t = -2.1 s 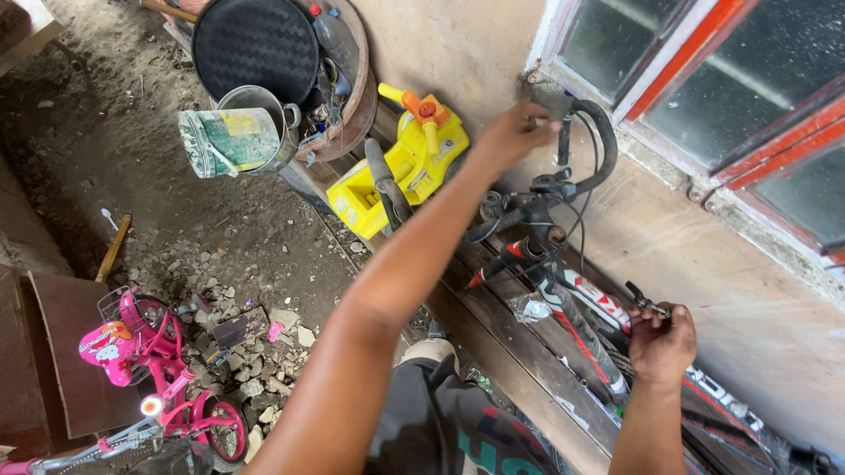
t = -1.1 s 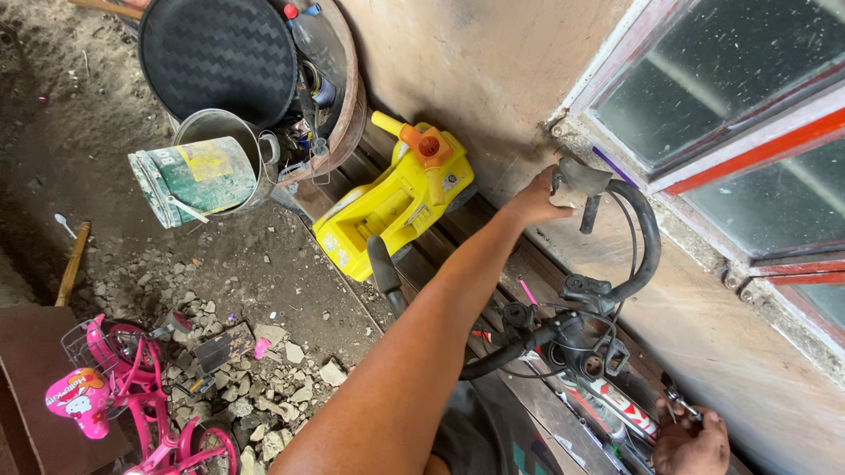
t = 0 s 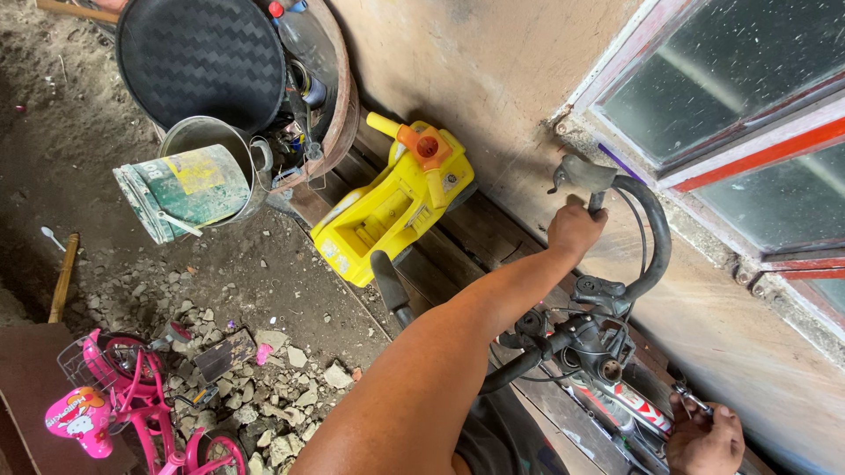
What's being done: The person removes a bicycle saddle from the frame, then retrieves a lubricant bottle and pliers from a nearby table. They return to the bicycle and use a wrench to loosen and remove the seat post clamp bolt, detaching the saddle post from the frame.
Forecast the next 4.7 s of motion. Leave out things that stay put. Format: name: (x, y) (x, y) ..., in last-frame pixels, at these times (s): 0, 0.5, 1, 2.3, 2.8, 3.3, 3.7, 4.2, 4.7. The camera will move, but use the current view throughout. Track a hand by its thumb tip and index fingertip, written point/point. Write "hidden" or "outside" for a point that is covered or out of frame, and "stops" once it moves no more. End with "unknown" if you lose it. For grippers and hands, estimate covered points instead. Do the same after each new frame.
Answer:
left hand: (609, 215)/(569, 205) (607, 200)/(537, 171) (608, 201)/(541, 190) (599, 215)/(572, 195) (597, 217)/(563, 188) (594, 219)/(563, 187) (590, 220)/(545, 182) stops

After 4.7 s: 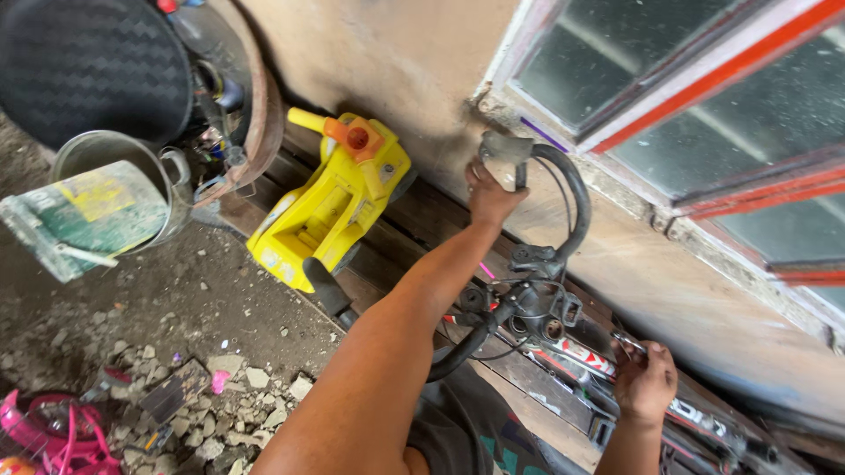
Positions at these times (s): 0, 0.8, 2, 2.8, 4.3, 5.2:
black and silver quick-release clamp bolt: (630, 343) (620, 340) (622, 337) (621, 339) (618, 339) (610, 349)
left hand: (522, 190)/(477, 159) (525, 182)/(498, 168) (522, 182)/(488, 166) (522, 185)/(504, 171) (511, 184)/(477, 167) (531, 207)/(526, 175)
right hand: (656, 344)/(643, 348) (645, 342)/(637, 349) (647, 342)/(638, 346) (646, 342)/(639, 347) (644, 342)/(636, 350) (636, 350)/(626, 351)

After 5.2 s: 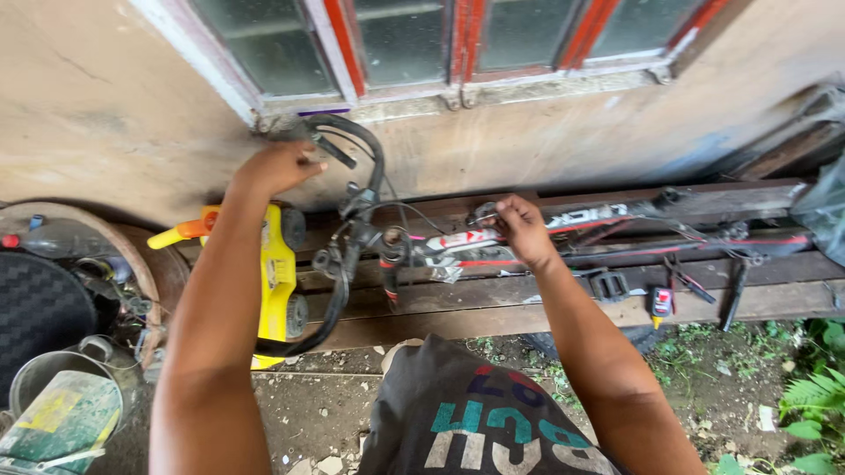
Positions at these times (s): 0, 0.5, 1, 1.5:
black and silver quick-release clamp bolt: (486, 219) (637, 345) (737, 448) (767, 438)
left hand: (328, 168)/(314, 150) (651, 377)/(647, 328) (740, 454)/(738, 439) (779, 451)/(777, 438)
right hand: (502, 205)/(498, 211) (649, 338)/(642, 340) (743, 459)/(749, 445) (774, 434)/(756, 439)

